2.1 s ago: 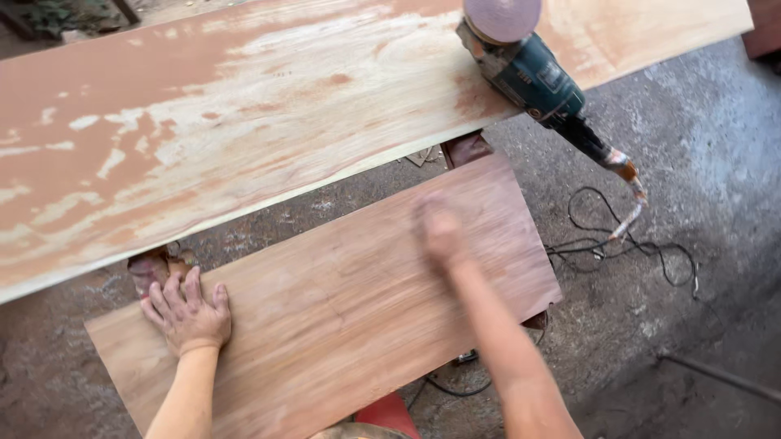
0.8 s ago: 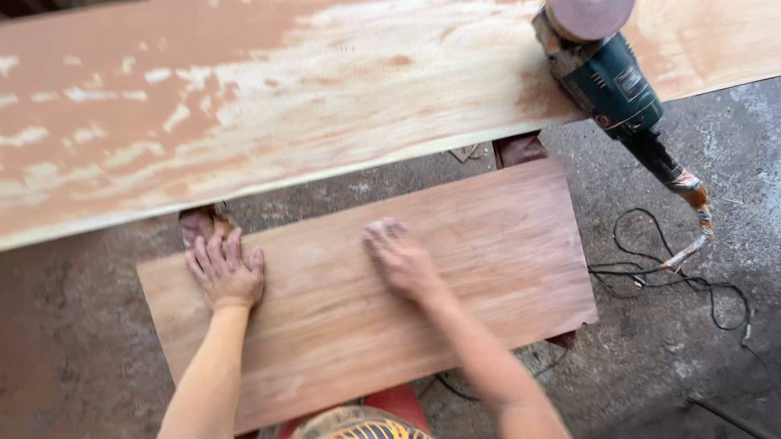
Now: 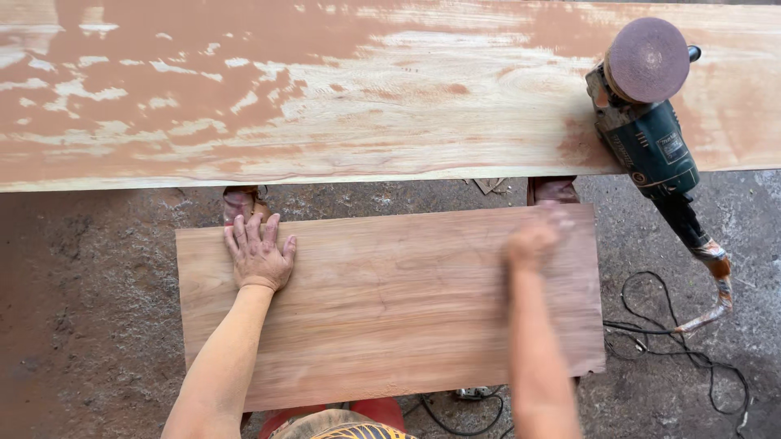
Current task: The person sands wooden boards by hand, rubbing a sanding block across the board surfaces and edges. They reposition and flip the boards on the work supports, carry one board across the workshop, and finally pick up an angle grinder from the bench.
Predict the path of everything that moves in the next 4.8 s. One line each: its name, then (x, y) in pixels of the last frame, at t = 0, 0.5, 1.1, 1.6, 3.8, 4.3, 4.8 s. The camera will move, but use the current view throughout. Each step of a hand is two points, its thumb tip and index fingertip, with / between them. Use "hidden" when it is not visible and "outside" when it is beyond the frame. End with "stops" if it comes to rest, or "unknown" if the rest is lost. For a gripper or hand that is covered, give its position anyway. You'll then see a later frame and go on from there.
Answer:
small folded piece of sandpaper: (552, 216) (508, 237) (456, 263) (462, 259) (579, 382) (596, 376) (599, 377)
left hand: (294, 239)/(276, 216) (284, 245)/(266, 228) (268, 251)/(258, 236) (265, 253)/(256, 237) (261, 239)/(249, 217) stops
right hand: (525, 218)/(552, 201) (534, 234)/(546, 226) (438, 284)/(449, 263) (444, 280)/(448, 267) (548, 368)/(576, 364) (554, 348)/(571, 344) (564, 348)/(582, 343)

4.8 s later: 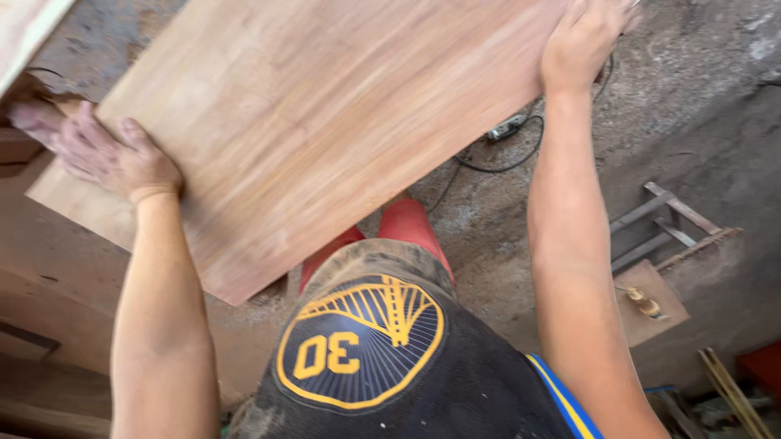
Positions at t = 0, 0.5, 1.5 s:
right hand: (569, 6)/outside outside unknown

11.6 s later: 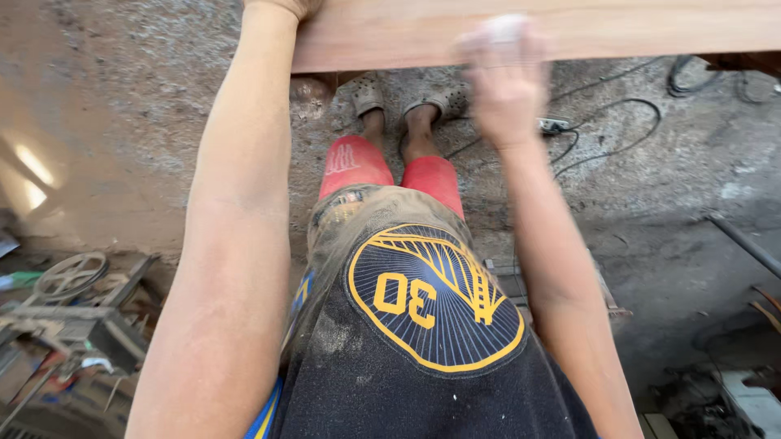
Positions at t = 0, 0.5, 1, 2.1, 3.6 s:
small folded piece of sandpaper: (503, 29) (557, 250) (535, 190) (539, 82) hidden
right hand: (473, 76)/(475, 39) (576, 246)/(575, 237) (554, 183)/(548, 174) (538, 88)/(558, 62) outside

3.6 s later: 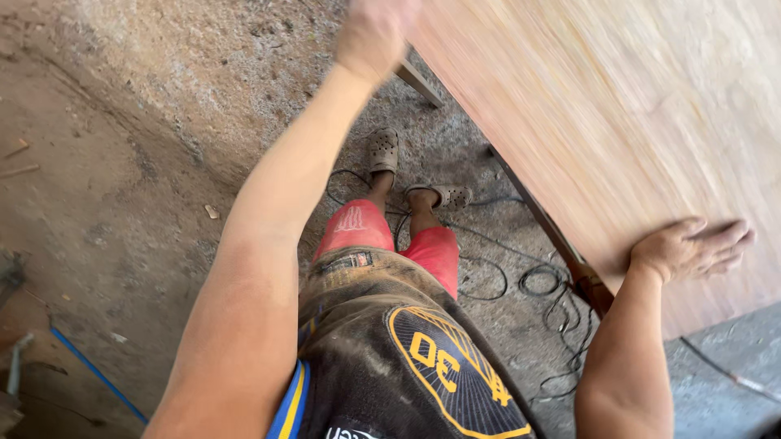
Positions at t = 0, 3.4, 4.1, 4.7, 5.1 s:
right hand: (698, 221)/(746, 224) (681, 210)/(732, 214) (676, 216)/(726, 219) (681, 212)/(730, 212) (681, 218)/(732, 218)

